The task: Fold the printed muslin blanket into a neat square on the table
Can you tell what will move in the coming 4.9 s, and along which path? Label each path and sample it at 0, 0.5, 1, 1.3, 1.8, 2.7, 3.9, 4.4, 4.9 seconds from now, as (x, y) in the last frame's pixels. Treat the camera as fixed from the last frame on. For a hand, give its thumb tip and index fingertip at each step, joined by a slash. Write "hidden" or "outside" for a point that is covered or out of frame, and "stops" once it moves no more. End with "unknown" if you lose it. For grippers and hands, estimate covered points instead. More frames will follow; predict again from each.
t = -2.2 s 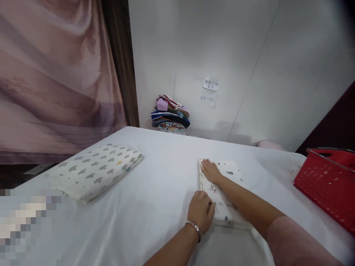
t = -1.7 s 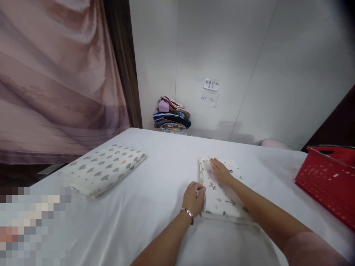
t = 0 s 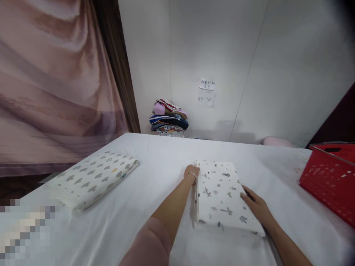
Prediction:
white printed muslin blanket: (222, 194) (222, 195) (222, 194) (222, 193) (222, 194) (226, 181) (224, 178) (226, 178) (226, 182)
left hand: (199, 169)/(197, 171) (198, 163)/(198, 167) (198, 163)/(197, 167) (198, 164)/(194, 164) (202, 161)/(200, 157) (195, 173)/(193, 174) (250, 208)/(253, 205) (244, 209)/(245, 203) (187, 176)/(189, 175)
right hand: (243, 194)/(242, 186) (243, 194)/(242, 186) (243, 193)/(241, 185) (243, 193)/(242, 185) (254, 218)/(257, 205) (254, 180)/(256, 175) (260, 222)/(256, 216) (255, 217)/(251, 201) (249, 219)/(244, 202)

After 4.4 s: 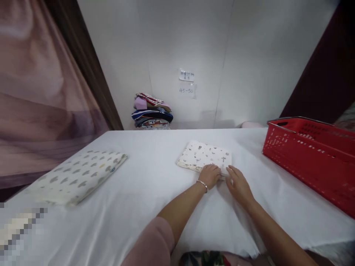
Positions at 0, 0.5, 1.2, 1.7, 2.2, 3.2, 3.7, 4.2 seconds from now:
left hand: (220, 176)/(221, 172) (174, 161)/(176, 160) (182, 161)/(179, 163) (181, 161)/(180, 160) (181, 160)/(181, 158) (189, 169)/(194, 163) stops
right hand: (228, 179)/(225, 169) (224, 183)/(221, 172) (222, 183)/(218, 174) (227, 177)/(228, 169) unknown

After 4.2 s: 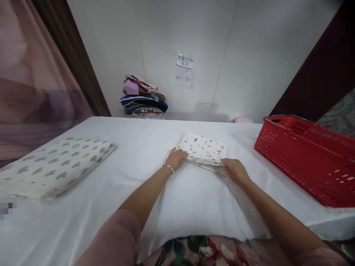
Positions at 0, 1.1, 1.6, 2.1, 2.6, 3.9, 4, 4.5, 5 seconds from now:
left hand: (185, 159)/(189, 156) (177, 159)/(182, 153) (179, 152)/(179, 148) (184, 163)/(188, 162) (183, 164)/(183, 164) (184, 169)/(183, 167) stops
right hand: (225, 168)/(218, 163) (225, 175)/(219, 168) (226, 175)/(219, 168) (238, 173)/(230, 166) (201, 169)/(197, 167) (189, 164)/(187, 167) (189, 165)/(187, 166) (188, 166)/(187, 166) (187, 168)/(187, 166)

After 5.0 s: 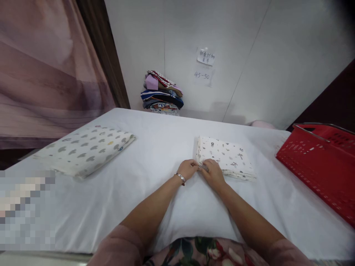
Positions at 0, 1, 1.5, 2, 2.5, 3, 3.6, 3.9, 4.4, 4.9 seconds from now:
left hand: (198, 167)/(199, 168) (200, 164)/(197, 167) (198, 163)/(197, 168) (196, 163)/(194, 163) (199, 166)/(197, 167) (201, 165)/(196, 160) (199, 165)/(195, 154) (199, 167)/(194, 158) (198, 164)/(192, 158) (201, 163)/(196, 159)
right hand: (201, 168)/(202, 166) (205, 164)/(204, 163) (202, 167)/(202, 164) (203, 164)/(204, 163) (204, 163)/(204, 161) (204, 164)/(204, 162) (204, 167)/(202, 160) (203, 167)/(202, 162) (206, 163)/(206, 159) (204, 165)/(203, 162)

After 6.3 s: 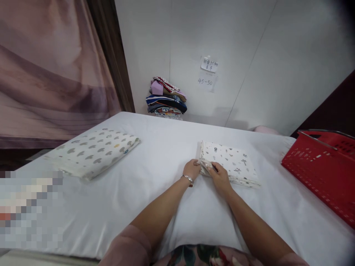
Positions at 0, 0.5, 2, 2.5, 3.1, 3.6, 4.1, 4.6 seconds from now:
left hand: (201, 167)/(198, 161) (201, 165)/(201, 163) (204, 168)/(201, 167) (209, 167)/(204, 162) (212, 169)/(204, 159) (211, 172)/(207, 158) (201, 175)/(210, 161) (205, 172)/(217, 170)
right hand: (210, 168)/(208, 164) (212, 166)/(211, 163) (213, 163)/(212, 155) (214, 169)/(212, 160) (211, 176)/(207, 165) (225, 183)/(217, 173) (224, 183)/(216, 175) (229, 185)/(220, 176)

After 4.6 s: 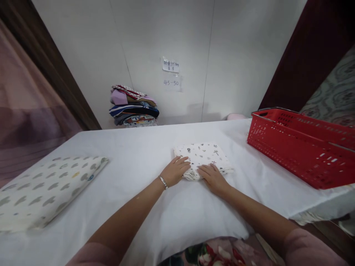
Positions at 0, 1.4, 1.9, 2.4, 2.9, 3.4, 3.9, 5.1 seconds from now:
white printed muslin blanket: (201, 160) (193, 181) (193, 184) (193, 185) (194, 183) stops
left hand: (182, 172)/(192, 167) (169, 158)/(168, 160) (169, 160)/(170, 151) (176, 159)/(177, 160) (174, 157)/(174, 159) (174, 156)/(174, 159) (172, 155)/(172, 157) (178, 159)/(176, 159)
right hand: (206, 177)/(197, 171) (211, 155)/(211, 149) (207, 158)/(205, 154) (202, 157)/(199, 156) (201, 154)/(200, 156) (200, 155)/(200, 157) (183, 171)/(180, 161) (198, 158)/(196, 155)

